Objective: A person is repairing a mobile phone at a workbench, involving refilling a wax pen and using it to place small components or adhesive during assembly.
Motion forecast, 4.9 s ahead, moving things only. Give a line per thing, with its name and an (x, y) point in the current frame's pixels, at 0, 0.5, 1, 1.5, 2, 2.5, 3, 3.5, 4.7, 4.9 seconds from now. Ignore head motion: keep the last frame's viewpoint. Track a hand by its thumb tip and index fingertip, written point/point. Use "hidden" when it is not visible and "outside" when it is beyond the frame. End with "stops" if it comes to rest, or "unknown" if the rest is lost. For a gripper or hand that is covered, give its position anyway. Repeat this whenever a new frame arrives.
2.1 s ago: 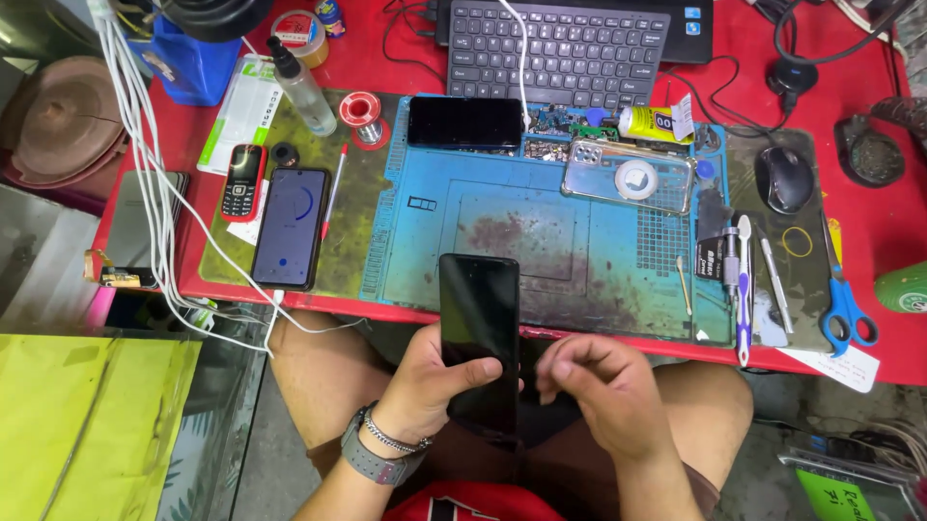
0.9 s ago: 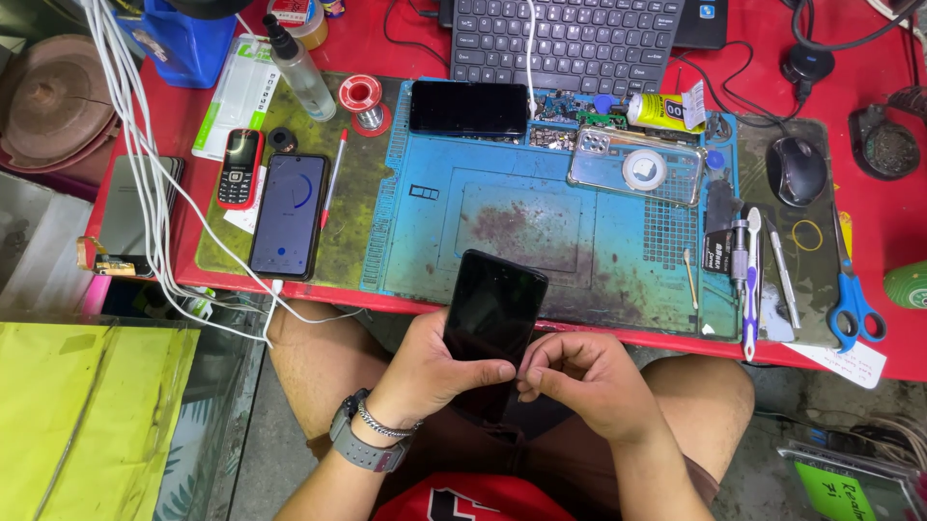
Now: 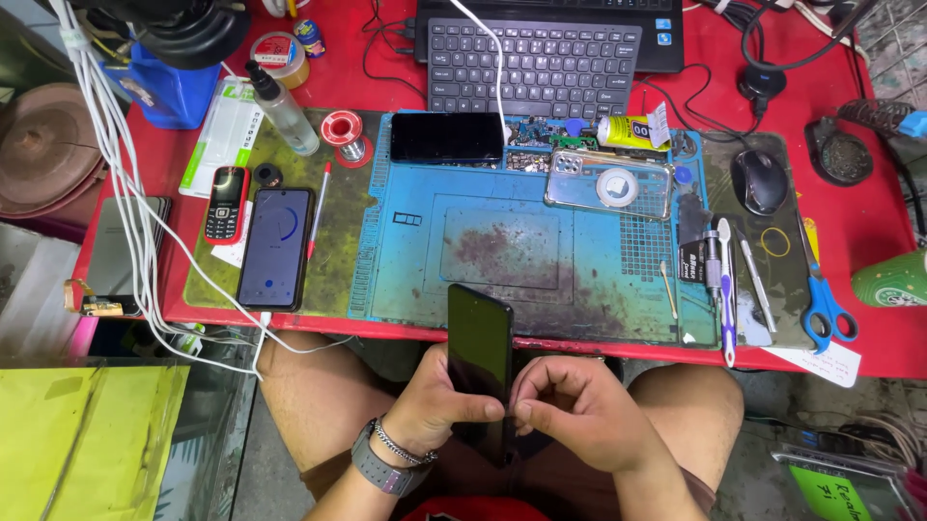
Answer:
black smartphone with iridescent back: (479, 370) (459, 377) (454, 451) (452, 444) (447, 427) (464, 346) (519, 259) (512, 262) (504, 266) (503, 263)
left hand: (505, 408)/(501, 381) (492, 422)/(488, 416) (484, 431)/(492, 432) (479, 440)/(499, 427) (495, 423)/(493, 423) (483, 352)/(485, 339) (89, 195)/(110, 203) (97, 57)/(110, 67) (127, 90)/(122, 85) (129, 94)/(123, 85)
right hand: (514, 406)/(521, 414) (533, 364)/(532, 373) (523, 424)/(529, 418) (518, 425)/(522, 418) (508, 444)/(506, 423) (478, 378)/(476, 366) (526, 292)/(516, 268) (519, 291)/(508, 265) (511, 292)/(498, 268) (511, 291)/(498, 267)

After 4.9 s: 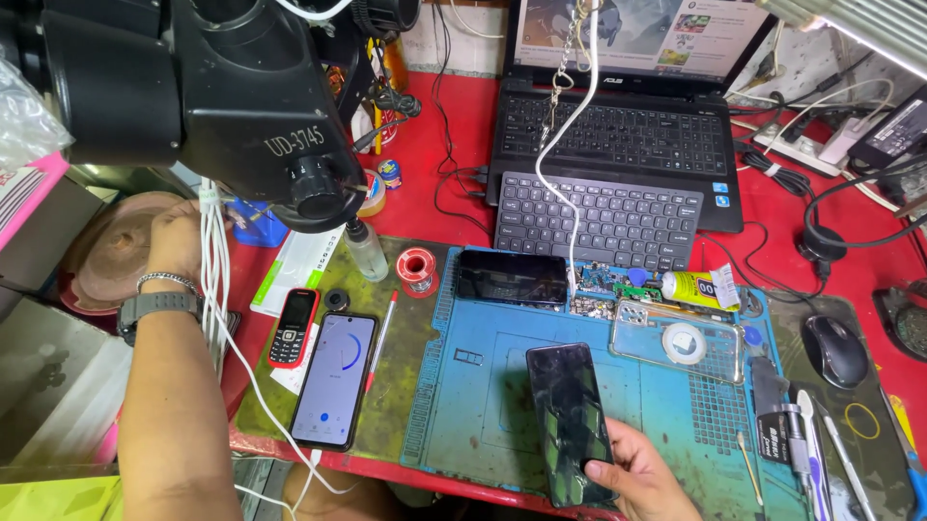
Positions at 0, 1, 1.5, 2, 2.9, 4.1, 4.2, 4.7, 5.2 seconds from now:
black smartphone with iridescent back: (571, 423) (569, 430) (547, 513) outside outside outside outside outside outside
left hand: (227, 221)/(224, 213) (123, 266)/(116, 247) (513, 495)/(492, 424) outside outside outside/(572, 511) outside/(572, 510) outside/(570, 515) outside
right hand: (583, 461)/(562, 423) (584, 470)/(564, 432) outside/(572, 520) outside/(551, 508) outside outside outside outside outside

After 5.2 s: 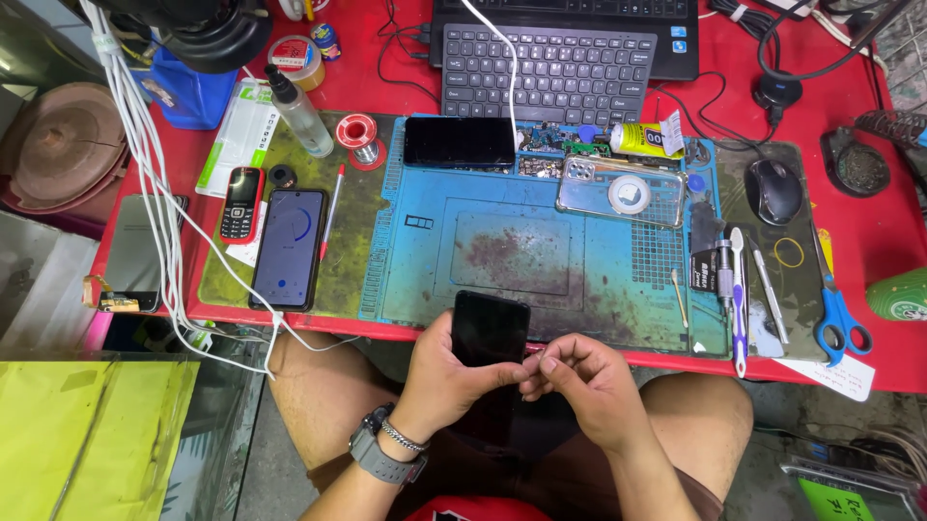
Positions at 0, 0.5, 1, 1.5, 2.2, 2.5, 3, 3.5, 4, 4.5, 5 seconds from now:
black smartphone with iridescent back: (487, 370) (490, 367) (490, 366) (490, 366) (490, 366) (491, 365) (489, 365) (487, 368) (489, 372) (491, 384) (492, 388)
left hand: (529, 368)/(499, 330) (517, 370)/(490, 331) (520, 373)/(495, 330) (524, 375)/(498, 329) (523, 371)/(500, 326) (522, 382)/(496, 324) (522, 373)/(497, 326) (516, 364)/(497, 325) (526, 374)/(509, 332) (521, 388)/(507, 346) (521, 388)/(515, 370)
right hand: (545, 357)/(539, 370) (546, 360)/(545, 372) (542, 366)/(543, 376) (537, 368)/(540, 378) (537, 369)/(538, 377) (539, 369)/(542, 377) (533, 368)/(535, 379) (531, 370)/(532, 378) (534, 378)/(535, 384) (535, 388)/(538, 397) (533, 386)/(537, 397)

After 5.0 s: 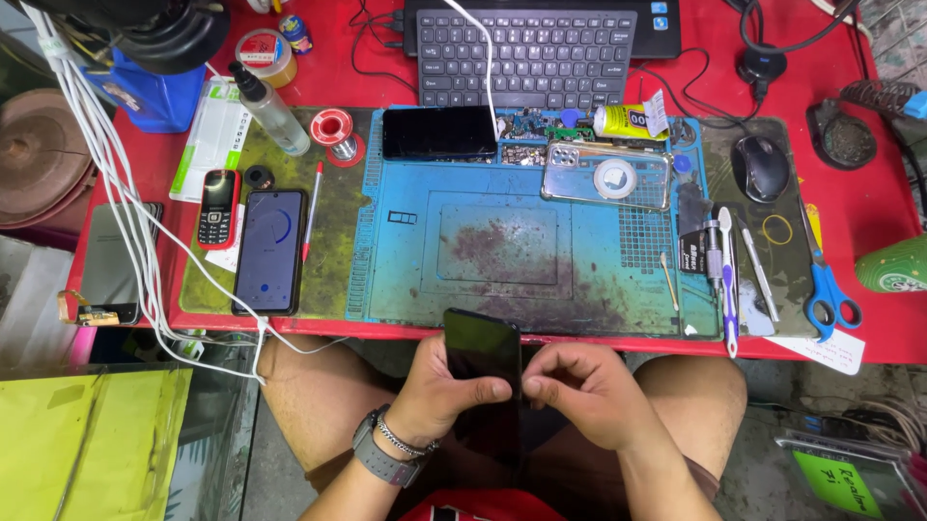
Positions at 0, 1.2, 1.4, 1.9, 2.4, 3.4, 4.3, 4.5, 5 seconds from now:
black smartphone with iridescent back: (484, 386) (464, 418) (465, 418) (463, 409) (508, 308) (539, 273) (533, 280) stops
left hand: (512, 385)/(506, 367) (492, 415)/(483, 421) (487, 410)/(481, 417) (507, 425)/(485, 401) (441, 324)/(419, 277) (99, 71)/(101, 67) (90, 85)/(96, 87) (87, 99)/(101, 88) (106, 102)/(111, 90)
right hand: (525, 381)/(530, 392) (518, 425)/(515, 411) (517, 428)/(514, 412) (513, 425)/(499, 399) (507, 336)/(506, 318) (535, 294)/(532, 272) (533, 299)/(535, 288) stops

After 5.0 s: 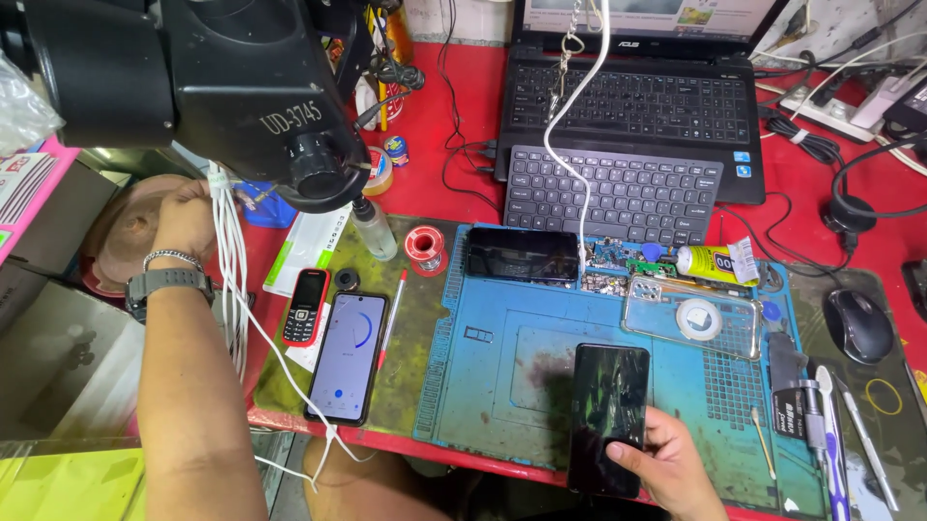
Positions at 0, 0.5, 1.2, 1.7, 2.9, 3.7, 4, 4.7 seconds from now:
black smartphone with iridescent back: (607, 420) (602, 419) (583, 441) outside outside outside outside outside
left hand: (227, 205)/(234, 197) (193, 219)/(197, 237) (538, 474)/(523, 415) (565, 499)/(557, 434) outside/(610, 479) (589, 517)/(593, 503) outside/(598, 504) (605, 515)/(590, 511)
right hand: (608, 445)/(605, 427) (603, 444)/(604, 433) (584, 473)/(581, 438) outside/(591, 460) (617, 487)/(611, 487) outside outside (632, 517)/outside

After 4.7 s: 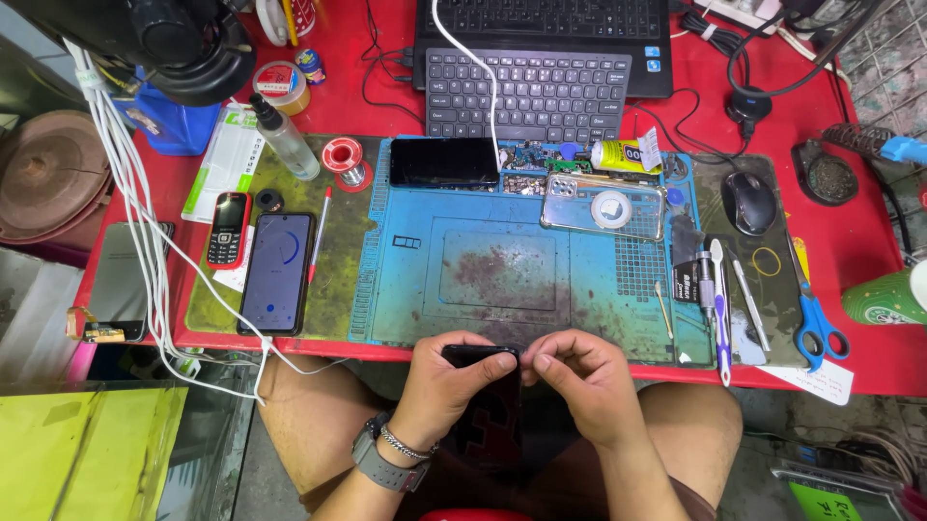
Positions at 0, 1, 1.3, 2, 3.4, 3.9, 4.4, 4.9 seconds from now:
black smartphone with iridescent back: (484, 405) (501, 396) (503, 391) (483, 408) stops
left hand: (514, 358)/(504, 360) (529, 394)/(514, 368) (525, 404)/(521, 387) (510, 367)/(499, 357) (513, 370)/(502, 363) (509, 362)/(502, 360) (515, 372)/(504, 362) (515, 368)/(505, 358)
right hand: (537, 356)/(538, 365) (502, 379)/(538, 304) (482, 390)/(510, 318) (567, 330)/(586, 299) (541, 369)/(538, 369) (542, 369)/(540, 371) (541, 373)/(541, 375) (535, 368)/(535, 374)

